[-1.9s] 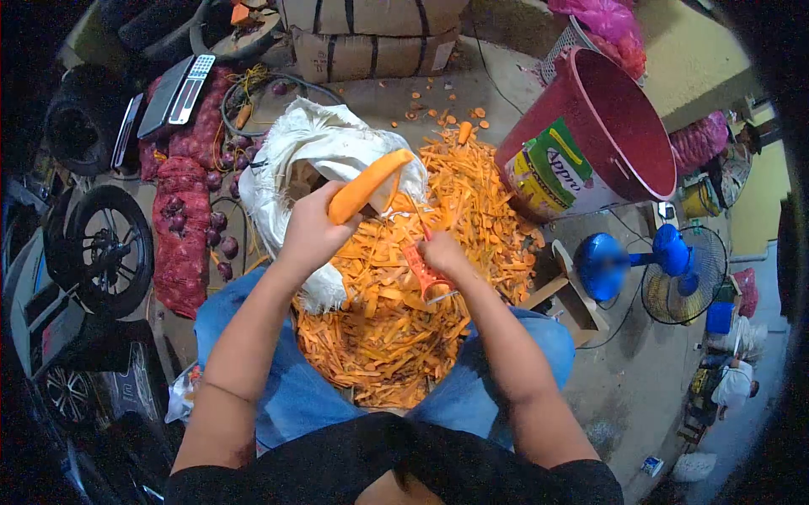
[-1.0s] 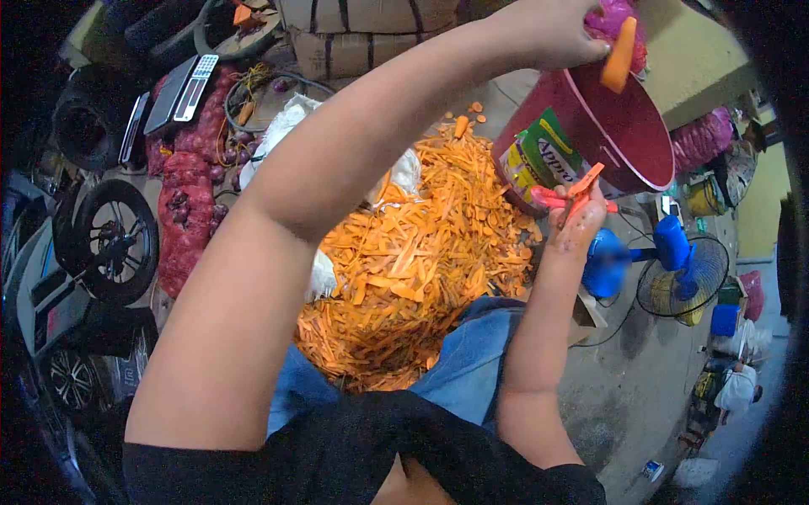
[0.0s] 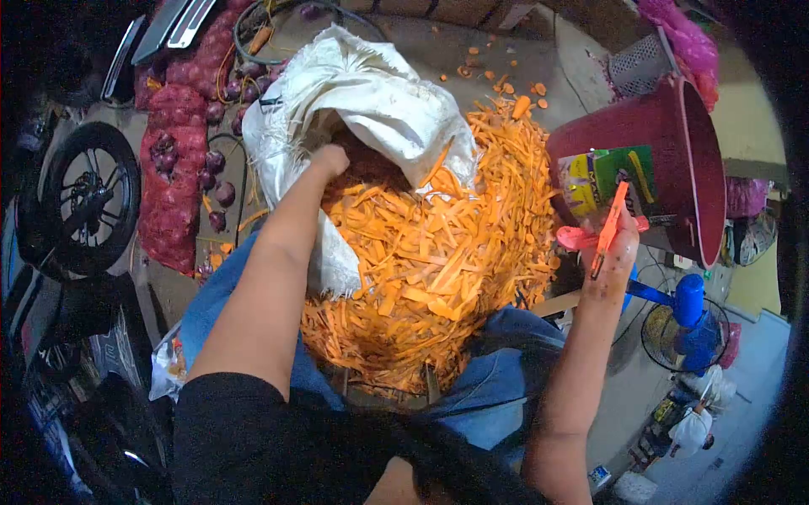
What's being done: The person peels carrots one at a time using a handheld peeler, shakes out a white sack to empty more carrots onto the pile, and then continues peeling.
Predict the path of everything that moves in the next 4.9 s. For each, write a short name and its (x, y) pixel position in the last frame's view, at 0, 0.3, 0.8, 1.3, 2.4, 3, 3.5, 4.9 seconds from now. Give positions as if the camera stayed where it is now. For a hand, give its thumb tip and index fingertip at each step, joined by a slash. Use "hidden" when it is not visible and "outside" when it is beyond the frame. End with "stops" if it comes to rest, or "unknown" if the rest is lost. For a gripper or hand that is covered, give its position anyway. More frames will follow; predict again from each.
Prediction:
orange peeler: (609, 227) (596, 207) (587, 206) (584, 200) (650, 256) (664, 296) (643, 278) (591, 230)
red-handled knife: (636, 225) (625, 202) (620, 198) (623, 193) (677, 266) (688, 309) (680, 282) (634, 214)
white woven sack: (348, 111) (347, 119) (355, 118) (355, 118) (355, 118) (355, 118) (355, 127) (347, 132)
pair of unpeeled carrots: hidden hidden hidden (362, 181) (384, 275) (326, 214) (290, 201) hidden
left hand: (345, 159)/(338, 159) (303, 164)/(300, 161) (370, 185)/(361, 177) (359, 197)/(344, 172) (397, 281)/(382, 259) (334, 210)/(315, 202) (296, 194)/(283, 185) (313, 157)/(320, 160)
right hand: (623, 195)/(616, 194) (606, 183)/(594, 177) (601, 177)/(590, 173) (602, 174)/(590, 165) (672, 242)/(665, 226) (685, 287)/(681, 278) (669, 266)/(664, 256) (611, 205)/(605, 209)

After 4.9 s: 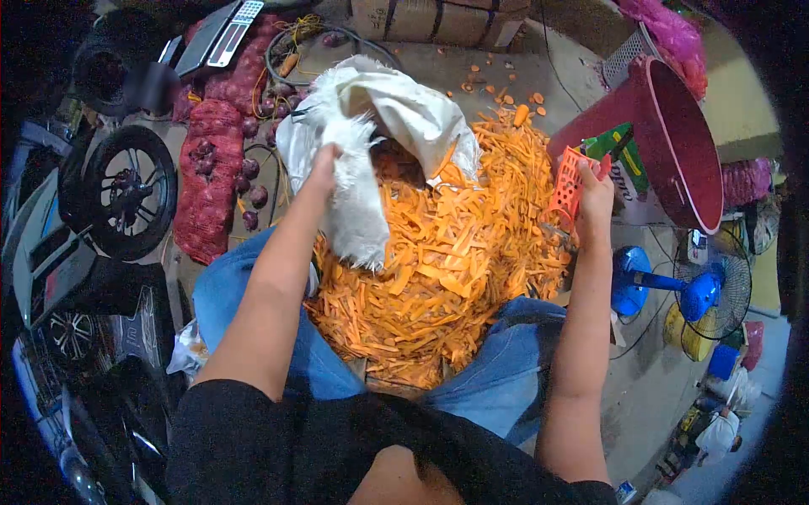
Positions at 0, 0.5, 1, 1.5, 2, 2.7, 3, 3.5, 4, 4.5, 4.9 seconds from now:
orange peeler: (569, 184) (490, 226) (568, 254) (642, 287) (637, 275) (624, 249) (627, 265) (618, 191) (463, 74) (429, 164) (414, 109)
red-handled knife: (604, 164) (514, 185) hidden hidden hidden hidden hidden (609, 165) (451, 23) (441, 61) (435, 88)
white woven sack: (367, 139) (409, 209) (452, 187) (481, 202) (473, 204) (496, 201) (482, 214) (445, 207) (446, 204) (449, 204) (427, 202)
left hand: (339, 147)/(345, 150) (481, 333)/(483, 338) (446, 259)/(445, 258) (306, 151)/(312, 161) (315, 130)/(321, 135) (545, 306)/(518, 300) (479, 330)/(453, 320) (440, 322)/(422, 318) (443, 325)/(426, 318) (433, 322)/(418, 315) (284, 126)/(311, 131)
right hand: (582, 159)/(579, 165) (491, 198)/(480, 202) (561, 177)/(535, 166) (681, 254)/(660, 224) (668, 247)/(649, 224) (637, 216)/(631, 214) (644, 251)/(643, 259) (619, 177)/(622, 173) (441, 55)/(443, 63) (413, 147)/(413, 157) (410, 91)/(402, 98)

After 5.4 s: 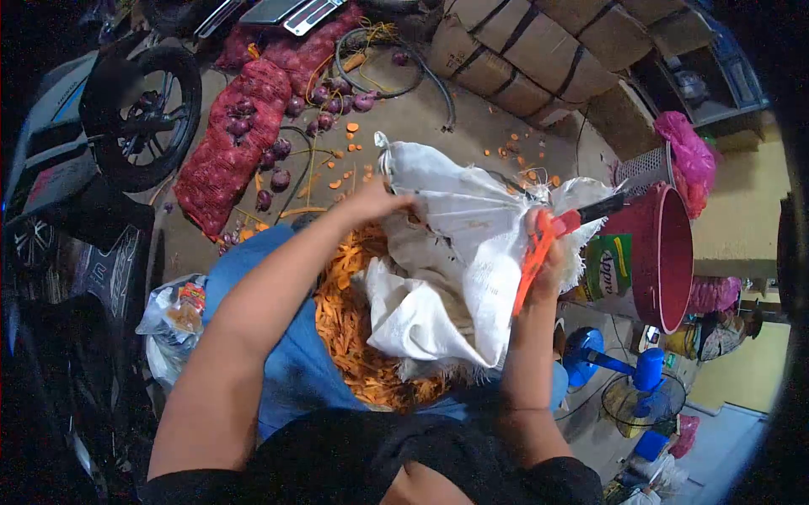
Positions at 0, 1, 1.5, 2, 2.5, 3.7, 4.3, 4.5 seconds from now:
orange peeler: (533, 259) (561, 262) (481, 292) (448, 249) (468, 244) hidden hidden (536, 283)
red-handled knife: (573, 220) (589, 254) (510, 269) (459, 230) (504, 220) (615, 113) (591, 255) (590, 247)
white woven sack: (461, 252) (481, 270) (474, 277) (452, 247) (442, 245) (435, 201) (470, 247) (476, 218)
left hand: (416, 190)/(403, 189) (405, 152)/(424, 163) (427, 198)/(433, 204) (447, 207)/(439, 218) (395, 189)/(386, 187) (374, 98)/(380, 52) (429, 210)/(436, 191) (432, 139)/(440, 145)
right hand: (546, 215)/(536, 230) (569, 242)/(554, 253) (485, 270)/(479, 219) (445, 234)/(444, 231) (474, 211)/(479, 206) (548, 107)/(531, 93) (554, 245)/(544, 230) (563, 236)/(554, 223)

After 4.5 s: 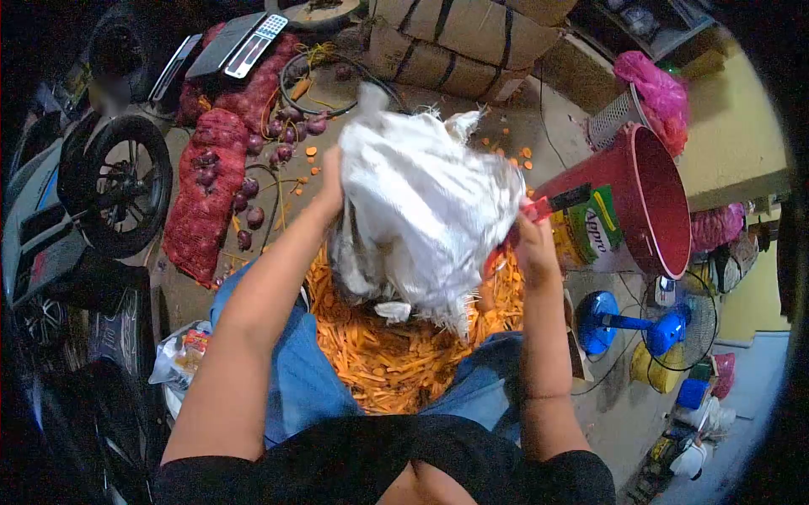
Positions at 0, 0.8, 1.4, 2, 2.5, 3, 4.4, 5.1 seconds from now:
orange peeler: (496, 259) (427, 271) (506, 215) (563, 223) (540, 237) (441, 246) (625, 245) (660, 262)
red-handled knife: (545, 206) (467, 241) (585, 199) (627, 218) (593, 215) hidden (681, 269) (705, 297)
white woven sack: (417, 208) (495, 148) (477, 141) (501, 155) (465, 103) (470, 176) (552, 169) (569, 232)
left hand: (359, 144)/(370, 148) (413, 131)/(429, 137) (407, 219)/(412, 169) (376, 156)/(383, 146) (263, 83)/(305, 31) (532, 297)/(563, 231) (463, 120)/(477, 108) (413, 250)/(386, 239)
right hand: (511, 203)/(500, 191) (431, 258)/(426, 246) (557, 187)/(541, 161) (601, 198)/(588, 181) (559, 205)/(542, 197) (473, 235)/(467, 217) (663, 243)/(660, 217) (695, 265)/(690, 245)

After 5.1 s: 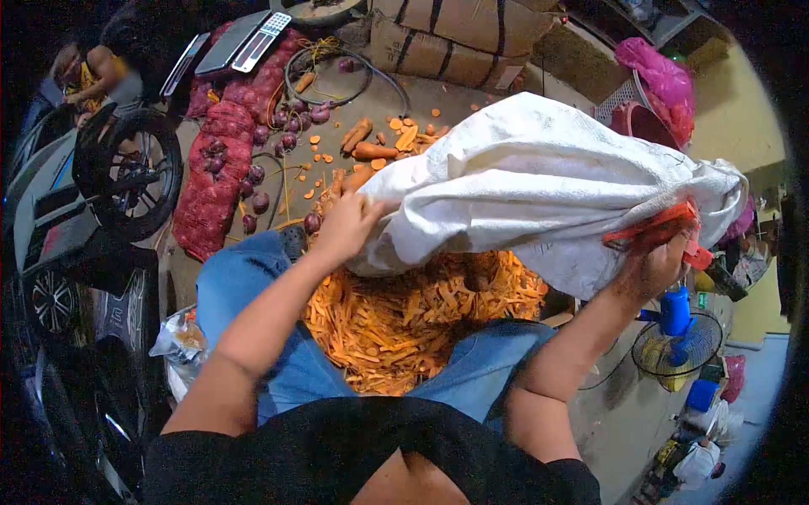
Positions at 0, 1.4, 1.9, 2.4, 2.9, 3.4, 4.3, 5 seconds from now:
orange peeler: (651, 225) (683, 273) (676, 262) (680, 261) (679, 263) (677, 257) (664, 249) (534, 205)
red-handled knife: (705, 263) (710, 310) (710, 303) (710, 304) (704, 306) (702, 299) (693, 284) (582, 189)
white woven sack: (544, 189) (532, 144) (521, 145) (523, 156) (514, 159) (518, 154) (492, 159) (465, 152)
left hand: (391, 216)/(369, 209) (336, 70)/(346, 69) (329, 67)/(343, 67) (358, 92)/(360, 96) (357, 86)/(358, 92) (382, 85)/(385, 95) (340, 60)/(342, 62) (441, 164)/(443, 121)
right hand: (691, 225)/(684, 206) (710, 274)/(703, 269) (708, 272)/(699, 264) (709, 271)/(706, 258) (708, 273)/(702, 263) (702, 263)/(697, 253) (691, 257)/(687, 243) (559, 171)/(547, 159)

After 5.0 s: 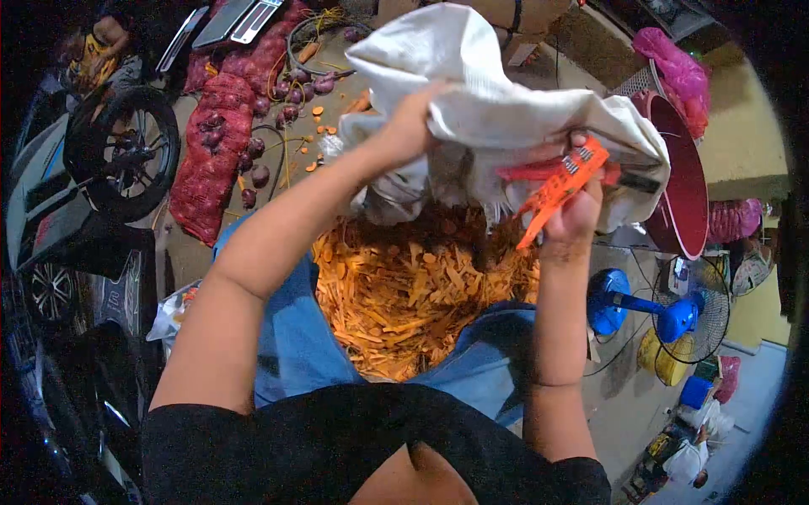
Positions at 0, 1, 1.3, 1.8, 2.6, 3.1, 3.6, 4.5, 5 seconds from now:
orange peeler: (561, 189) (602, 192) (599, 190) (603, 201) (633, 226) (525, 200) (457, 180) (473, 180) (459, 191)
red-handled knife: (613, 177) (651, 190) (650, 188) (655, 183) (681, 221) (574, 179) (511, 148) (519, 161) (507, 164)
white woven sack: (487, 126) (216, 172) (219, 182) stops
large unpeeled carrot: hidden (486, 250) (486, 250) (486, 250) (522, 219) (457, 211) (444, 201) (454, 223) (450, 220)
left hand: (462, 137)/(465, 92) (159, 243)/(157, 237) (191, 257)/(183, 255) (426, 199)/(424, 180) (522, 233)/(520, 200) (446, 203)/(464, 194) (441, 179)/(464, 185) (453, 189)/(472, 204) (453, 188)/(471, 197)
right hand: (591, 156)/(578, 141) (632, 174)/(616, 162) (629, 170)/(613, 161) (633, 176)/(625, 169) (665, 208)/(657, 206) (553, 167)/(541, 178) (491, 140)/(482, 148) (508, 147)/(505, 156) (491, 152)/(485, 159)

